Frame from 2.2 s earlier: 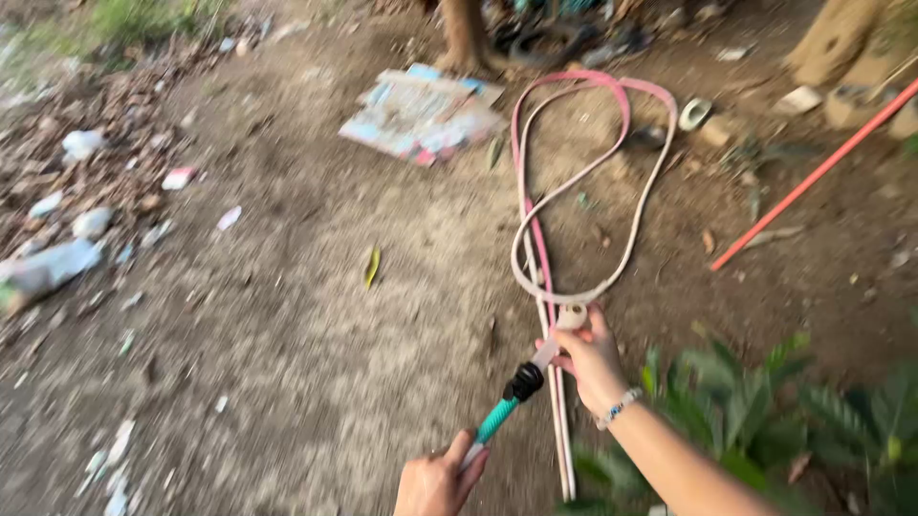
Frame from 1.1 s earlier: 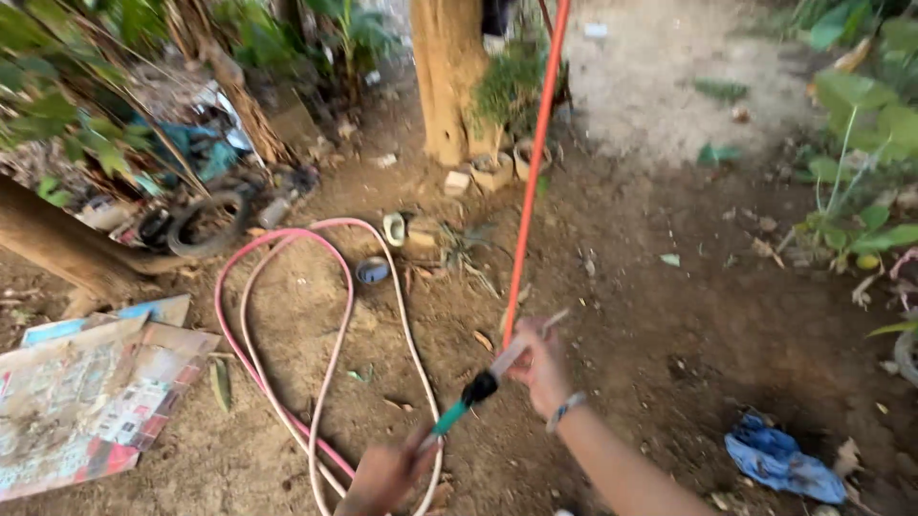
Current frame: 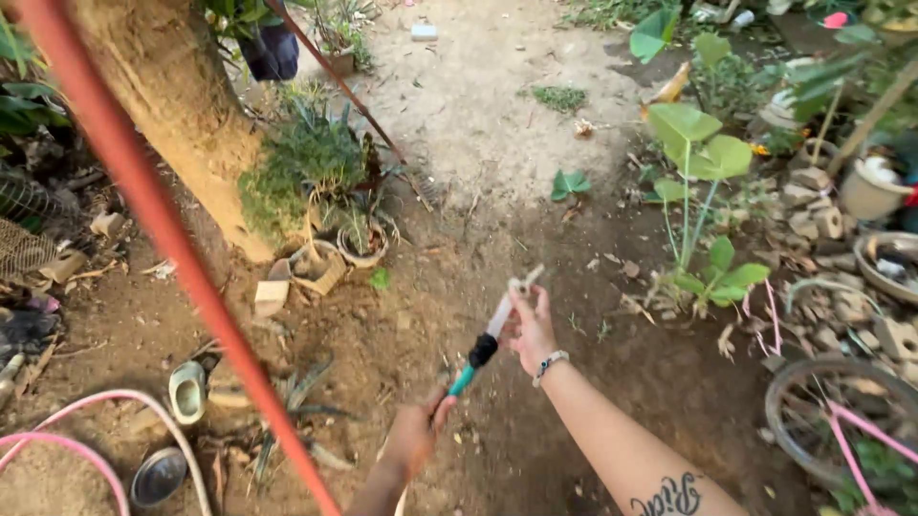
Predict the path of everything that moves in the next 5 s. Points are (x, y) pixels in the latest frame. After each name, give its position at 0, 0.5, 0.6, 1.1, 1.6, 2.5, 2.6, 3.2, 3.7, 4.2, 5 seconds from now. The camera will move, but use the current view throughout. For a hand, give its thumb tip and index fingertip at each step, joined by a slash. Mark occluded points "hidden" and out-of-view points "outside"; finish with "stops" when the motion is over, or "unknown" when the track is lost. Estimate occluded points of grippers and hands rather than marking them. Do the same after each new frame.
garden hose with white tap nozzle: (482, 350) (506, 228) (503, 205) (472, 103) (485, 55) outside outside outside outside outside outside
left hand: (451, 400)/(447, 381) (490, 263)/(483, 269) (490, 239)/(483, 246) (467, 136)/(463, 144) (484, 77)/(486, 94) outside outside outside outside outside outside
right hand: (512, 291)/(520, 289) (528, 174)/(523, 182) (519, 153)/(514, 159) (480, 55)/(478, 64) (487, 9)/(485, 20) outside outside outside outside outside outside

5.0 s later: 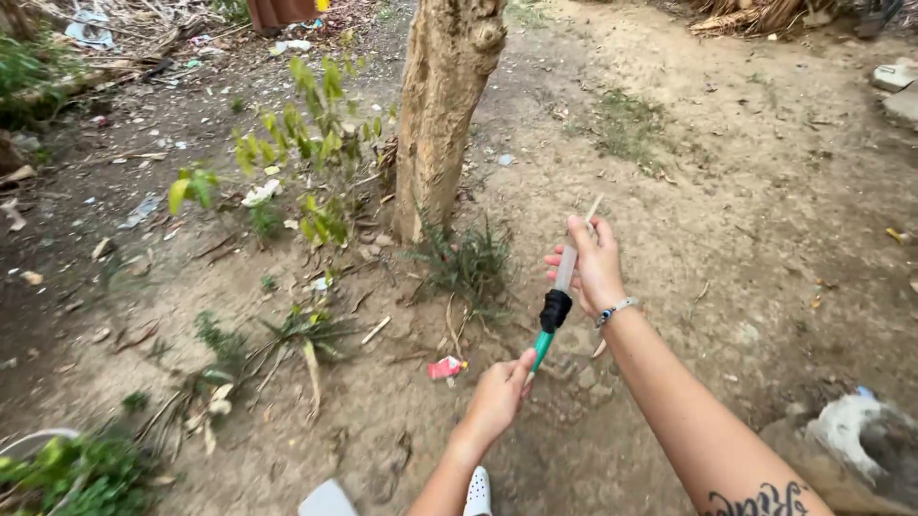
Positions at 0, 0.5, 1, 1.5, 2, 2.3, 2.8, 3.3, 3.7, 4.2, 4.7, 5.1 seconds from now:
garden hose with white tap nozzle: (555, 310) (552, 238) (553, 184) (559, 164) (534, 222) (534, 238) (517, 232) (507, 226) (492, 217) (522, 232) (536, 237) (535, 236)
left hand: (532, 353)/(523, 394) (536, 266)/(534, 301) (552, 212)/(554, 241) (557, 191)/(558, 216) (534, 252)/(537, 273) (533, 273)/(539, 287) (513, 248)/(516, 268) (507, 244)/(510, 265) (497, 242)/(496, 257) (516, 241)/(523, 252) (497, 190)/(507, 204) (508, 209)/(513, 210)
right hand: (572, 219)/(577, 219) (563, 175)/(577, 183) (543, 125)/(548, 129) (559, 111)/(563, 111) (531, 174)/(528, 168) (534, 189)/(528, 182) (504, 175)/(502, 183) (487, 154)/(501, 165) (493, 213)/(491, 208) (521, 231)/(519, 235) (540, 233)/(538, 235) (537, 233)/(532, 239)

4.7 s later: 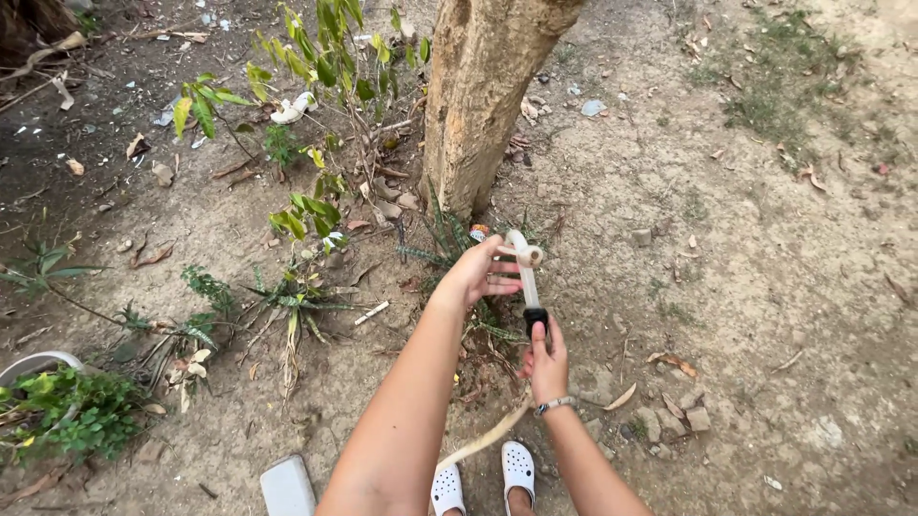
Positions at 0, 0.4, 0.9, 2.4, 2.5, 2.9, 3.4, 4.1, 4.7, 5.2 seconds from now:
garden hose with white tap nozzle: (535, 320) (533, 319) (541, 307) (593, 307) (598, 304) (597, 309) (620, 322) (623, 328) (602, 341) (639, 321)
left hand: (499, 236)/(516, 250) (500, 277)/(513, 273) (488, 278)/(498, 269) (500, 253)/(506, 243) (508, 247)/(512, 237) (521, 216)/(518, 192) (550, 210)/(559, 201) (572, 280)/(580, 269) (560, 204)/(562, 224) (583, 230)/(582, 220)
right hand: (537, 324)/(542, 311) (533, 321)/(531, 317) (541, 306)/(540, 302) (595, 304)/(594, 292) (598, 300)/(592, 297) (598, 310)/(590, 292) (618, 320)/(612, 306) (620, 322)/(618, 317) (599, 338)/(595, 323) (638, 313)/(629, 310)

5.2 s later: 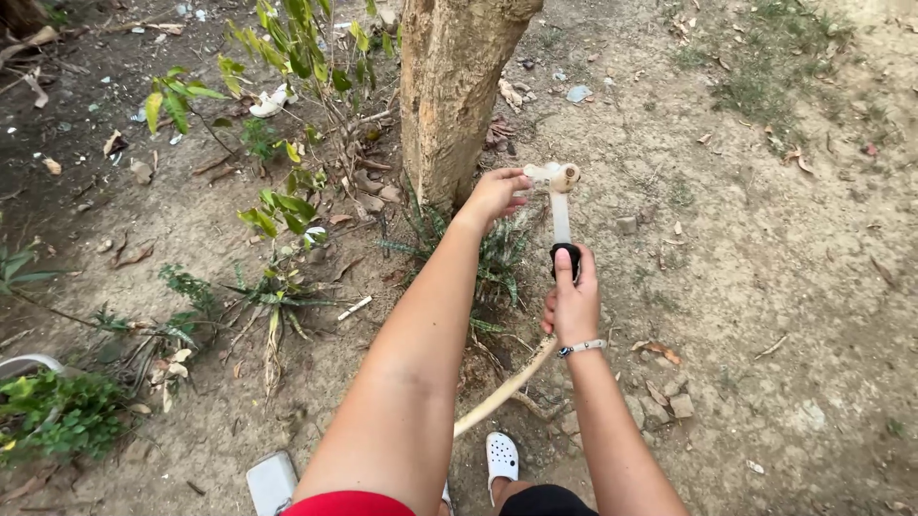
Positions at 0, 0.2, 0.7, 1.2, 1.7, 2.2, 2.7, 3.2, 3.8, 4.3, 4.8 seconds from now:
garden hose with white tap nozzle: (565, 259) (549, 261) (553, 269) (590, 243) (673, 202) (561, 246) (548, 270) (530, 261) (534, 257) (524, 255) (525, 243)
left hand: (526, 181)/(527, 172) (519, 176)/(533, 163) (507, 185)/(518, 176) (553, 270)/(555, 291) (678, 306)/(683, 317) (577, 322)/(583, 315) (478, 244)/(485, 243) (481, 189)/(491, 186) (474, 172)/(484, 170) (466, 176)/(477, 171) (460, 164)/(471, 161)
right hand: (562, 251)/(558, 250) (542, 255)/(540, 251) (547, 262)/(547, 261) (589, 233)/(582, 243) (669, 196)/(666, 202) (568, 257)/(572, 233) (556, 284)/(560, 257) (535, 276)/(543, 246) (538, 268)/(546, 244) (524, 266)/(531, 241) (529, 250)/(534, 228)

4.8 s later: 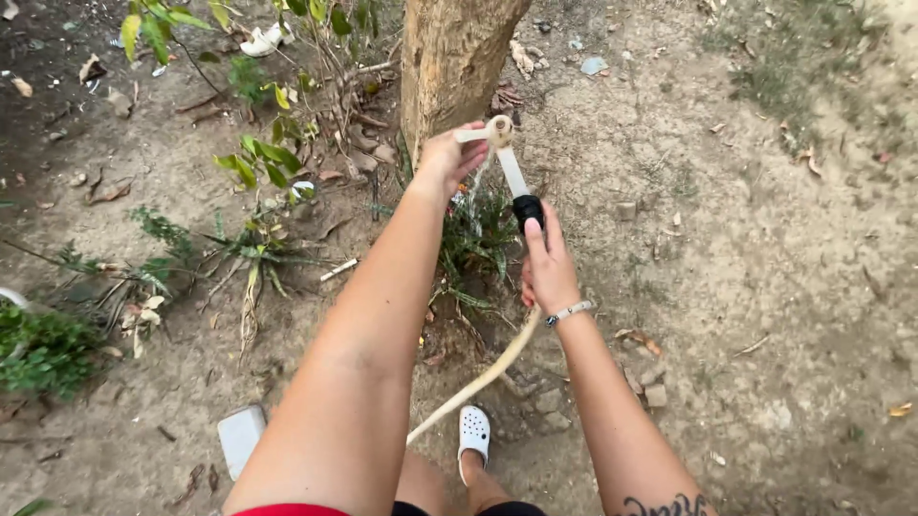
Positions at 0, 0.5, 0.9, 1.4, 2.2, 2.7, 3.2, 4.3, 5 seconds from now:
garden hose with white tap nozzle: (528, 212) (561, 216) (556, 248) (584, 253) (572, 194) (485, 230) (342, 152) (197, 67) (239, 66)
left hand: (470, 123)/(482, 121) (500, 130)/(513, 126) (506, 168)/(518, 168) (503, 186)/(520, 194) (472, 134)/(492, 134) (401, 171)/(418, 171) (297, 134)/(316, 133) (168, 58)/(192, 56) (156, 74)/(175, 67)
right hand: (531, 219)/(539, 198) (563, 223)/(569, 203) (566, 257)/(566, 239) (584, 261)/(589, 245) (575, 200)/(585, 187) (488, 238)/(496, 218) (341, 161)/(355, 141) (198, 67)/(213, 56) (235, 69)/(252, 58)

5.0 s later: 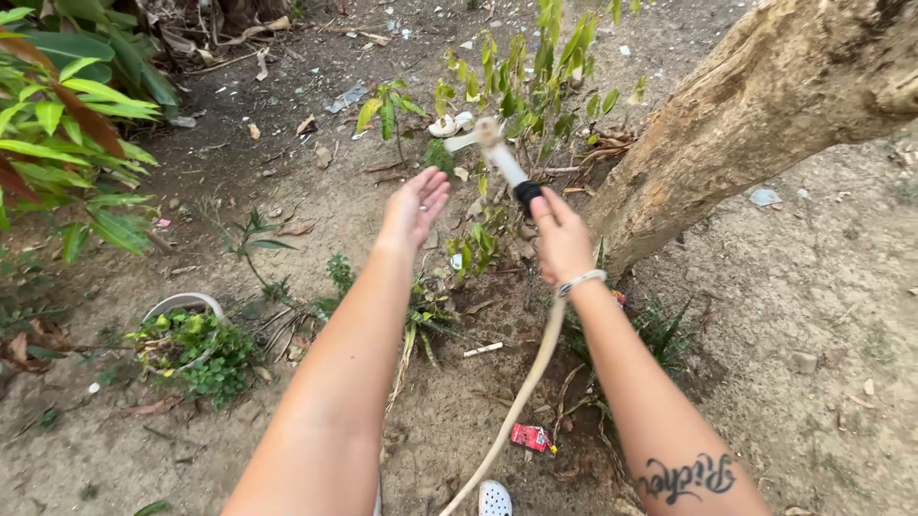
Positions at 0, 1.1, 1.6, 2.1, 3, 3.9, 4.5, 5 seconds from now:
garden hose with white tap nozzle: (528, 196) (595, 206) (592, 210) (587, 191) (459, 286) (423, 279) (338, 305) (354, 298)
left hand: (424, 174)/(435, 167) (493, 177)/(502, 176) (468, 191)/(478, 190) (439, 208)/(448, 205) (378, 266)/(392, 259) (394, 256)/(406, 254) (332, 250)/(347, 248) (337, 242)/(350, 237)
right hand: (532, 203)/(535, 188) (602, 210)/(604, 199) (598, 214)/(599, 204) (594, 195)/(594, 184) (468, 293)/(462, 274) (433, 287)/(435, 272) (341, 308)/(351, 292) (356, 308)/(366, 300)

